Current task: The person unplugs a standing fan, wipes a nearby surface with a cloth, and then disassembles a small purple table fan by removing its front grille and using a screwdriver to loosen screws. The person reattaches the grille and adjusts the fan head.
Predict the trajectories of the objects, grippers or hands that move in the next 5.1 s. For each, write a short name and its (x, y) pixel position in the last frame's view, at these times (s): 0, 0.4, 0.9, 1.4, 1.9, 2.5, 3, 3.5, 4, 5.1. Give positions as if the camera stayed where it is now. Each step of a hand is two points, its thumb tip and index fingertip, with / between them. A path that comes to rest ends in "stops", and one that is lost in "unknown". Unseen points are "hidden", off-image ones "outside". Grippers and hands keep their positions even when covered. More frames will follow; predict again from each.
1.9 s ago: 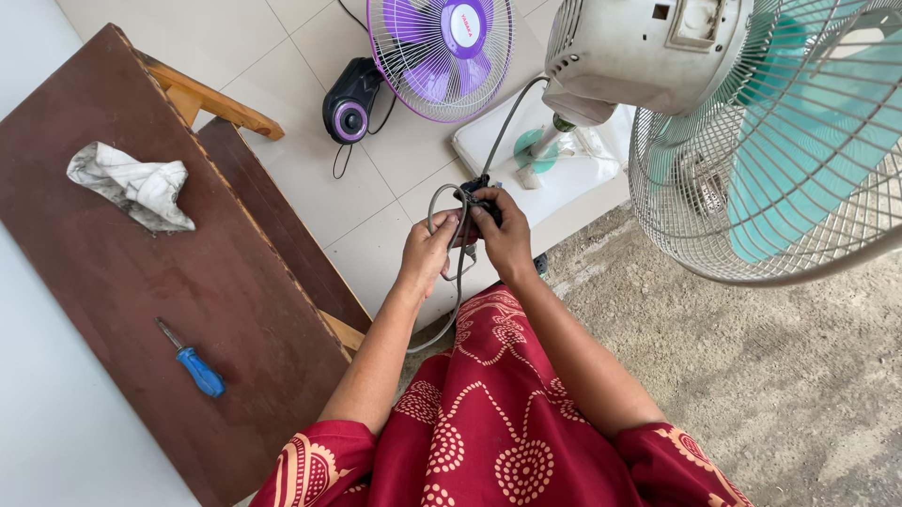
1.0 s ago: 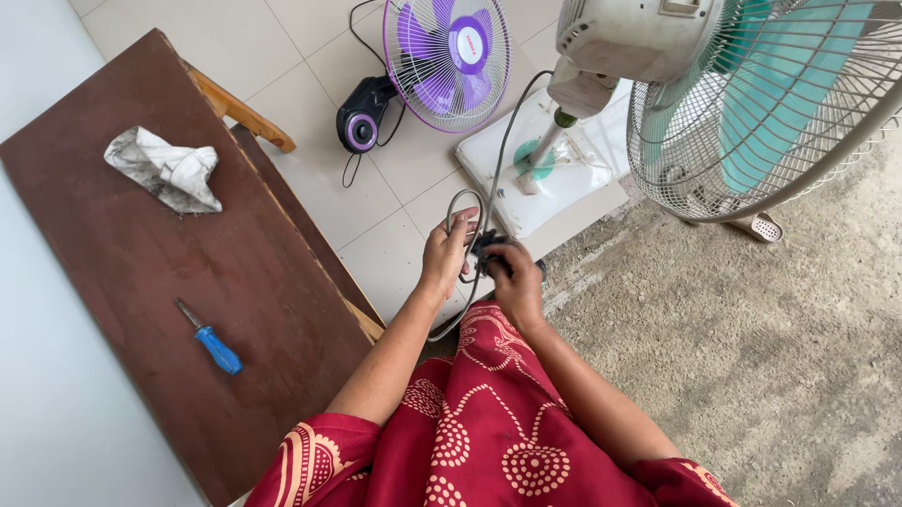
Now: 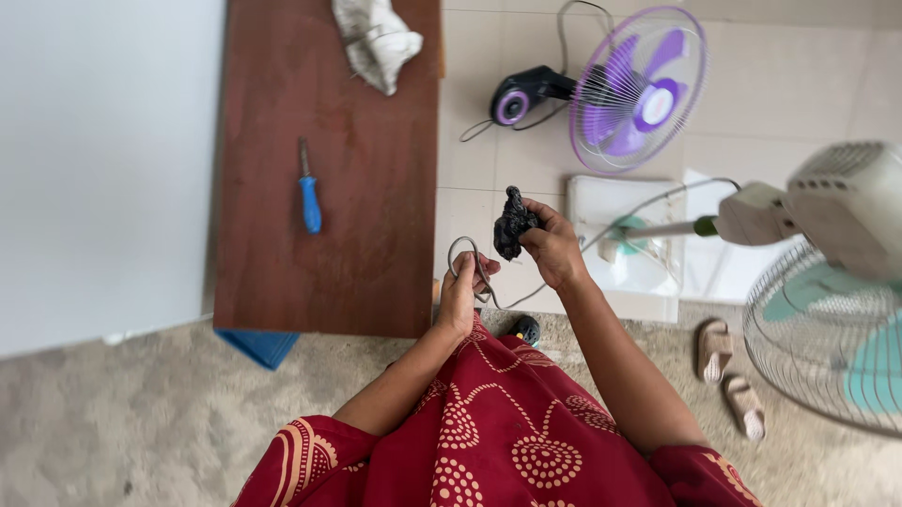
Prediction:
dark patterned cloth: (513, 225) (413, 219) stops
grey power cord: (479, 276) (461, 285) (458, 274) (504, 227) (638, 211) (734, 214) (744, 166) (764, 171) (751, 156) (755, 158)
left hand: (467, 256)/(483, 264) (436, 281)/(458, 284) (431, 271)/(450, 275) (502, 211)/(518, 216) (653, 251)/(656, 211) (714, 212)/(724, 218) (857, 114)/(862, 131) outside (823, 130)/(842, 96) (848, 129)/(838, 108)
right hand: (523, 236)/(521, 204) (433, 220)/(421, 192) (443, 239)/(428, 219) (525, 276)/(540, 229) (659, 240)/(667, 222) (791, 196)/(810, 184) (757, 209)/(796, 199) (785, 205)/(831, 191) (778, 201)/(803, 179) (892, 171)/outside

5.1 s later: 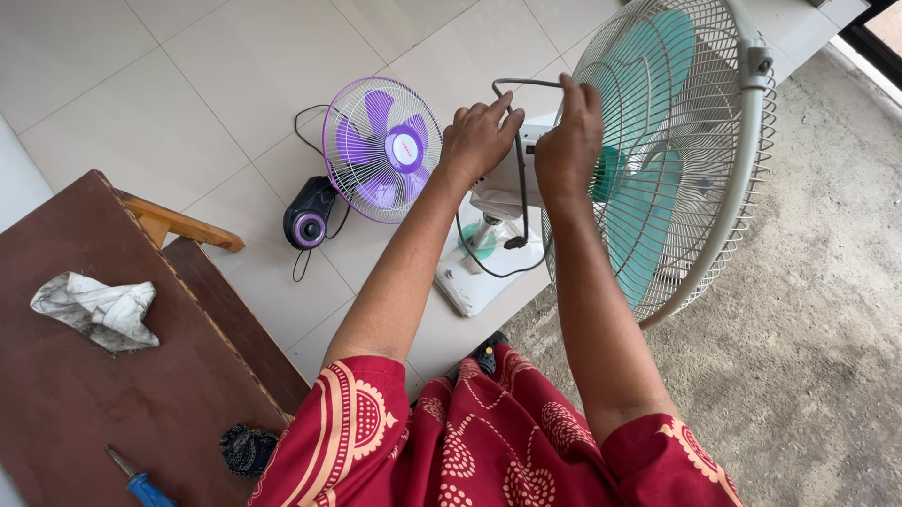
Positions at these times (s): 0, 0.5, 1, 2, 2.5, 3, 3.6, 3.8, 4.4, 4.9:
dark patterned cloth: (248, 449) (248, 449) (248, 449) (299, 436) (334, 363) (450, 279) (520, 267) (504, 242) (501, 248) (488, 249)
grey power cord: (516, 134) (525, 133) (586, 234) stops
left hand: (520, 115)/(507, 97) (516, 108)/(511, 83) (488, 122)/(478, 86) (324, 426)/(299, 400) (368, 352)/(356, 332) (466, 290)/(458, 271) (505, 295)/(499, 283) (506, 298)/(500, 288) (505, 293)/(500, 284) (499, 289)/(495, 280)
right hand: (567, 130)/(567, 80) (560, 146)/(554, 114) (545, 148)/(531, 125) (353, 397)/(331, 394) (381, 363)/(356, 332) (479, 294)/(474, 277) (536, 280)/(534, 267) (523, 252)/(517, 241) (523, 257)/(513, 252) (514, 259)/(502, 255)

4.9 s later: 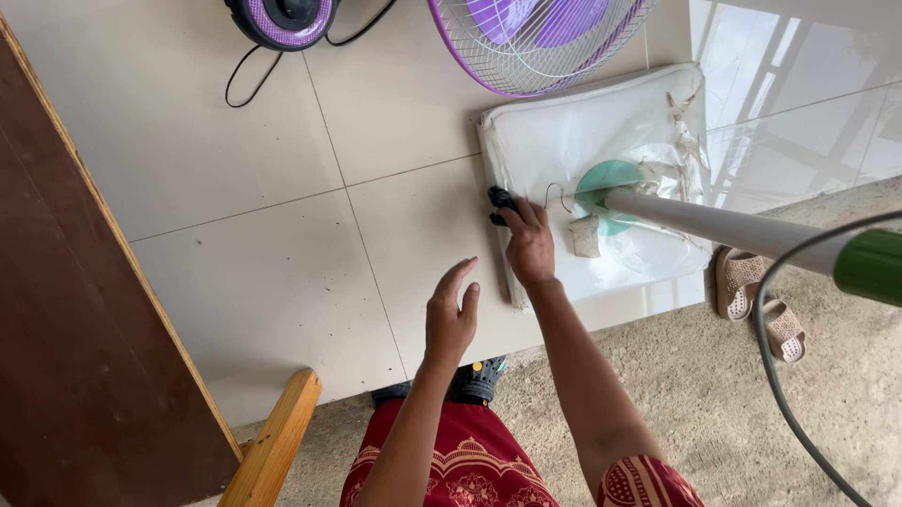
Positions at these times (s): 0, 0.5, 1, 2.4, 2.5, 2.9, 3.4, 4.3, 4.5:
dark patterned cloth: (502, 204) (570, 188) (599, 149) (529, 199) (525, 211) (525, 226) (608, 98) (521, 253) (631, 251)
left hand: (475, 281)/(473, 258) (488, 267)/(487, 248) (486, 266)/(485, 246) (488, 227)/(485, 209) (488, 222)/(485, 203) (504, 217)/(501, 190) (503, 215)/(504, 192) (506, 223)/(505, 197) (538, 252)/(535, 225)
right hand: (519, 226)/(504, 208) (568, 206)/(575, 184) (589, 176)/(594, 165) (539, 219)/(532, 202) (538, 230)/(529, 212) (536, 244)/(529, 226) (600, 129)/(608, 100) (533, 272)/(529, 262) (633, 259)/(639, 252)

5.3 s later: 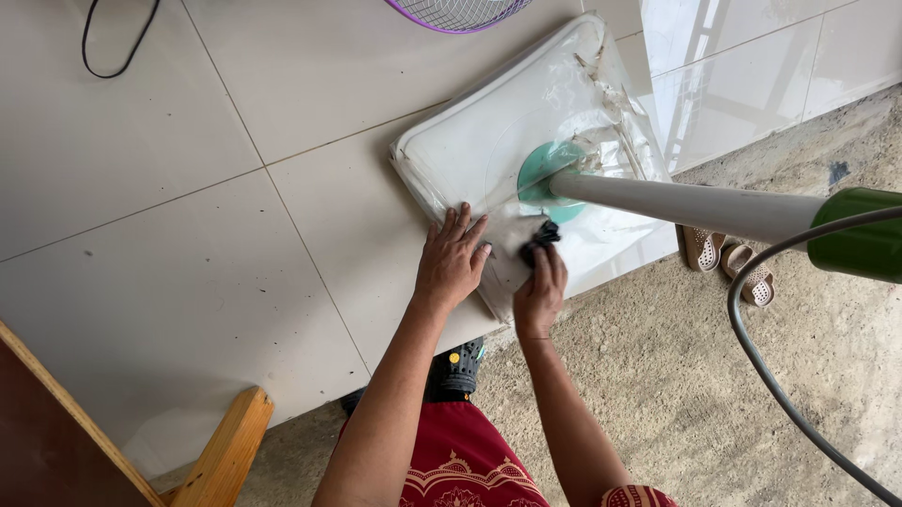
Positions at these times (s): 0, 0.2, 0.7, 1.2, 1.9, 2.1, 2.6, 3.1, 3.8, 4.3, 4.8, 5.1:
dark patterned cloth: (540, 242) (576, 239) (579, 213) (588, 215) (585, 205) (588, 210) (517, 211) (524, 95) (443, 198) (466, 212) (444, 198) (369, 284)
white and teal standing fan: (698, 206) (698, 206) (696, 200) (687, 197) (678, 189) (675, 197) (668, 203) outside stops
left hand: (489, 245)/(483, 216) (474, 220)/(468, 195) (454, 165)/(430, 112) (450, 175)/(420, 130) (467, 257)/(431, 249) (472, 254)/(428, 229) (483, 239)/(434, 181) (484, 240)/(437, 179) (448, 240)/(431, 209) (441, 225)/(427, 192) (404, 158)/(402, 156) outside/(28, 177)
right hand: (539, 262)/(539, 244) (569, 250)/(603, 232) (583, 195)/(615, 189) (580, 196)/(609, 190) (573, 196)/(588, 169) (576, 200)/(591, 173) (508, 213)/(523, 199) (518, 140)/(514, 109) (470, 225)/(445, 211) (472, 217)/(477, 197) (450, 194)/(456, 136) (404, 240)/(419, 164)

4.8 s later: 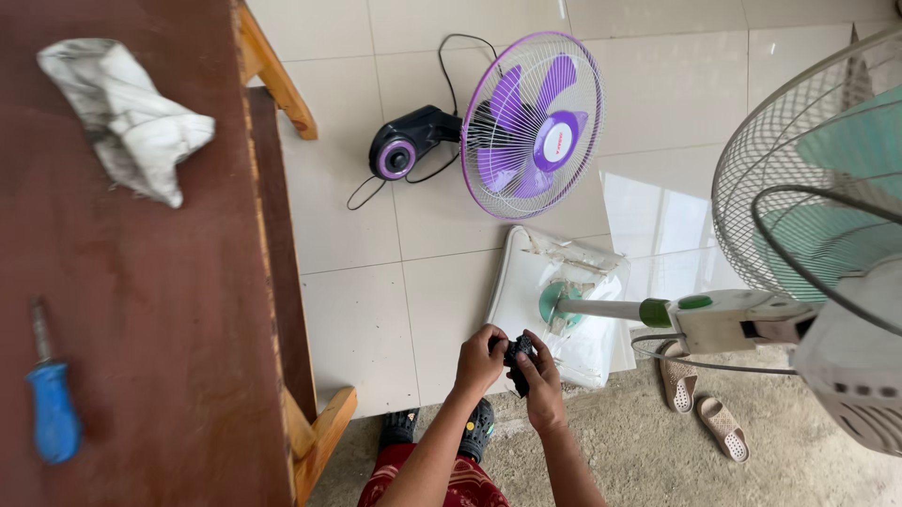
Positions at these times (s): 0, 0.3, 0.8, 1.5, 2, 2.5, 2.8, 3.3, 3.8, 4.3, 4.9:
dark patterned cloth: (517, 358) (504, 380) (395, 439) (163, 478) (224, 415) (124, 261) outside (152, 342) outside (195, 397) (220, 258)
blue-handled screwdriver: (49, 392) (49, 392) (49, 392) (49, 392) (83, 369) outside outside outside outside outside outside
left hand: (504, 341)/(503, 340) (462, 339)/(460, 337) (316, 388)/(306, 381) (157, 440)/(133, 413) (153, 397)/(82, 362) (6, 481)/outside outside outside outside (40, 492)/outside (37, 479)/outside
right hand: (520, 356)/(523, 336) (513, 361)/(518, 344) (468, 376)/(472, 363) (272, 398)/(284, 347) (238, 406)/(272, 351) (158, 268)/(164, 205) (73, 480)/(40, 430) (213, 329)/(205, 280) outside (239, 388)/(234, 344) (253, 253)/(259, 214)

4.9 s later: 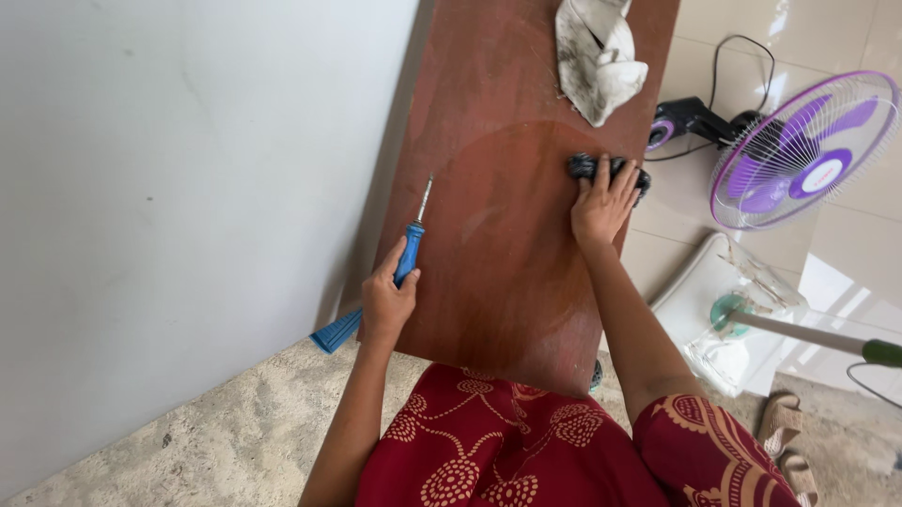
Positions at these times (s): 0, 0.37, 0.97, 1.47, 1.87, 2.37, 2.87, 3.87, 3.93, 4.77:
dark patterned cloth: (607, 173) (489, 127) (531, 202) (530, 136) (516, 157) (516, 157) (516, 157) (516, 157) (516, 157) hidden
blue-handled screwdriver: (414, 232) (398, 227) (427, 194) (471, 145) (477, 148) (462, 174) (462, 174) (462, 174) (462, 174) hidden
left hand: (418, 271)/(403, 238) (407, 266)/(391, 236) (429, 234)/(419, 202) (471, 186)/(465, 152) (476, 188)/(473, 152) (513, 219)/(516, 188) (613, 285)/(627, 259) (593, 269)/(594, 254) (590, 263)/(591, 249) (592, 202)/(591, 178)
right hand: (578, 177)/(602, 149) (472, 151)/(481, 114) (534, 224)/(524, 198) (517, 172)/(529, 135) (513, 214)/(526, 180) (539, 243)/(552, 213) (632, 292)/(649, 270) (628, 308)/(637, 295) (627, 302)/(636, 289) (655, 267)/(668, 274)

